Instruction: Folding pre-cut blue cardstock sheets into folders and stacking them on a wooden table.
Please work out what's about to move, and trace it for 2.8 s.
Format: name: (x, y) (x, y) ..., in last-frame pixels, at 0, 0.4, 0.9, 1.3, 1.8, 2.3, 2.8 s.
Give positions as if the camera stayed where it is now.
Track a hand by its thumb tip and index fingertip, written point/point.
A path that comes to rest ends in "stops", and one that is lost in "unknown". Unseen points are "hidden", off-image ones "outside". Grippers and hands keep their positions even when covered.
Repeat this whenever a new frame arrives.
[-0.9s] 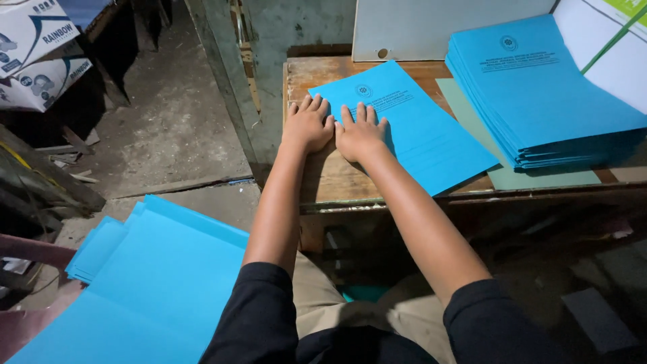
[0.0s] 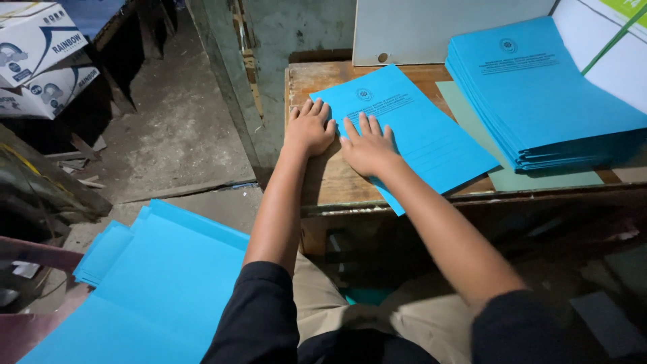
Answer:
blue printed cardstock folder: (400, 135) (400, 137) (409, 136) (438, 146) (557, 124) (542, 84) (542, 84)
left hand: (334, 120)/(327, 105) (342, 126)/(326, 108) (400, 214)/(417, 188) (403, 233)/(432, 209) (469, 201)/(468, 175) stops
right hand: (343, 137)/(347, 122) (400, 226)/(388, 195) (444, 201)/(421, 210) (465, 199)/(461, 199) (582, 173)/(596, 187) (571, 151)/(575, 155) (498, 140)/(495, 134)

